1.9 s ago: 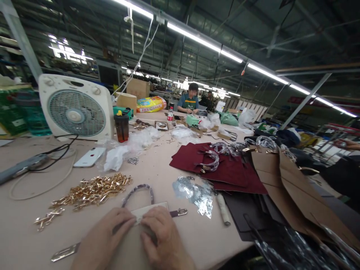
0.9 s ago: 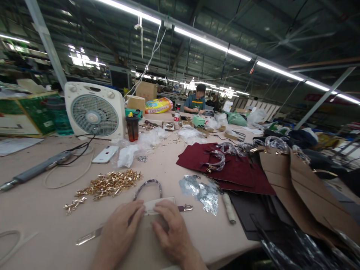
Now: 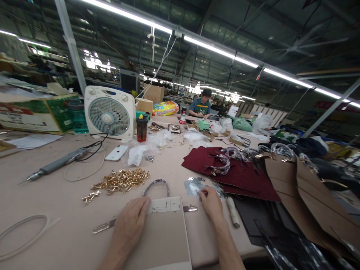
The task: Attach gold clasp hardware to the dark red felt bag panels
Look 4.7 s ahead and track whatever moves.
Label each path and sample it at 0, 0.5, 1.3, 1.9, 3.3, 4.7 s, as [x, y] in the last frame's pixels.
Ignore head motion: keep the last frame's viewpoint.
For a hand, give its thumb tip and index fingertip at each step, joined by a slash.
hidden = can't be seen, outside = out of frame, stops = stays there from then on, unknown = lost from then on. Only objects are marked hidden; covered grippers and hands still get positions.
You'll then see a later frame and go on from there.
beige bag panel with purple handle: [159, 234] [158, 235] [155, 245] [151, 244] [151, 243] [151, 233]
small silver backing plate: hidden [200, 193] [208, 185] [180, 205] [176, 207] [175, 209]
left hand: [148, 203]/[150, 201] [147, 202]/[150, 202] [146, 210]/[151, 205] [169, 219]/[172, 205] [178, 217]/[175, 205] [175, 213]/[175, 201]
right hand: [201, 192]/[201, 193] [201, 192]/[201, 193] [206, 188]/[205, 185] [181, 203]/[179, 203] [177, 206]/[175, 208] [197, 193]/[197, 189]

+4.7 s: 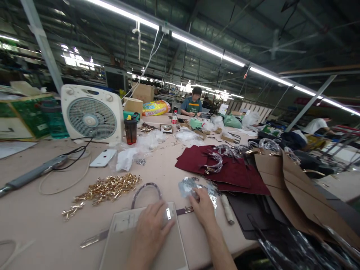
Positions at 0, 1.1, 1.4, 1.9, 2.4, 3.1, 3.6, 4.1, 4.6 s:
beige bag panel with purple handle: [143, 244] [144, 256] [141, 262] [134, 264] [122, 267] outside outside [122, 269] outside
small silver backing plate: hidden [194, 190] [194, 192] [124, 208] [115, 221] [109, 233] stops
left hand: [168, 219]/[168, 206] [144, 230]/[143, 215] [130, 239]/[126, 219] [117, 241]/[118, 227] [116, 237]/[115, 231] [126, 241]/[117, 217] [126, 241]/[116, 217] [126, 240]/[116, 217] [125, 242]/[116, 220]
right hand: [190, 194]/[191, 190] [193, 192]/[195, 188] [193, 193]/[196, 189] [125, 211]/[128, 207] [114, 216]/[116, 217] [109, 228]/[112, 234] [112, 226]/[114, 230] [112, 229]/[111, 230] [110, 235]/[109, 234]

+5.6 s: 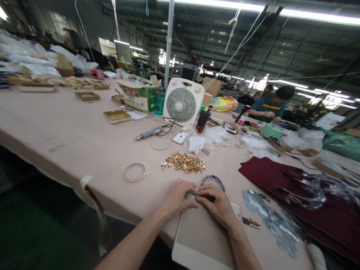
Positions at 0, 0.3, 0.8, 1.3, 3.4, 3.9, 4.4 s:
beige bag panel with purple handle: [202, 232] [201, 233] [202, 234] [200, 235] hidden [214, 222] [218, 234]
left hand: [198, 210]/[197, 194] [198, 211]/[197, 197] [198, 211]/[196, 196] [198, 212]/[196, 187] unknown
right hand: [197, 198]/[197, 197] [198, 199]/[197, 199] [197, 198]/[195, 196] [196, 197]/[193, 194] [276, 237]/[272, 218] [264, 204]/[264, 205] unknown

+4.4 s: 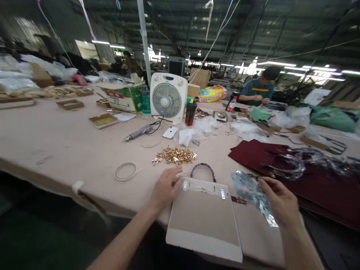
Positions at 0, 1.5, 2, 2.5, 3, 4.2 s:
hand tool with grey wrapped handle: [301, 227] [301, 227] [301, 227] [297, 217] [294, 205] [229, 180]
left hand: [183, 180]/[185, 172] [206, 197]/[203, 180] [197, 187]/[203, 180] [198, 190]/[200, 176] [214, 209]/[225, 194] [226, 205]/[225, 199]

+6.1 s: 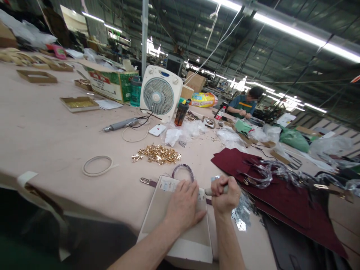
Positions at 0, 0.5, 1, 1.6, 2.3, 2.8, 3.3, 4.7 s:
hand tool with grey wrapped handle: [218, 191] [206, 191] [216, 190] [194, 180] [188, 182] [201, 184] [189, 194] [186, 186]
left hand: [207, 211]/[201, 187] [206, 211]/[201, 188] [187, 199]/[188, 182] [182, 193]/[185, 190] [184, 192]/[185, 190] [185, 201]/[186, 186] [185, 198]/[186, 188] [185, 202]/[186, 190]
right hand: [226, 178]/[218, 187] [216, 177]/[212, 189] [226, 175]/[222, 184] [200, 163]/[196, 172] [193, 167]/[189, 177] [211, 175]/[206, 183] [187, 192]/[184, 203] [190, 173]/[190, 188]

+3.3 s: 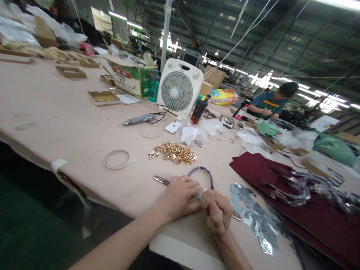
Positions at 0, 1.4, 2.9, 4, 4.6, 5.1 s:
hand tool with grey wrapped handle: [211, 204] [209, 195] [221, 189] [219, 193] [199, 194] [220, 191]
left hand: [204, 206]/[205, 195] [204, 210]/[205, 196] [206, 212]/[202, 188] [205, 212]/[201, 192] [202, 209]/[198, 196] [182, 199]/[184, 177]
right hand: [210, 202]/[205, 213] [216, 181]/[213, 198] [231, 176]/[227, 188] [231, 179]/[223, 193] [199, 180]/[200, 196] [233, 176]/[229, 186]

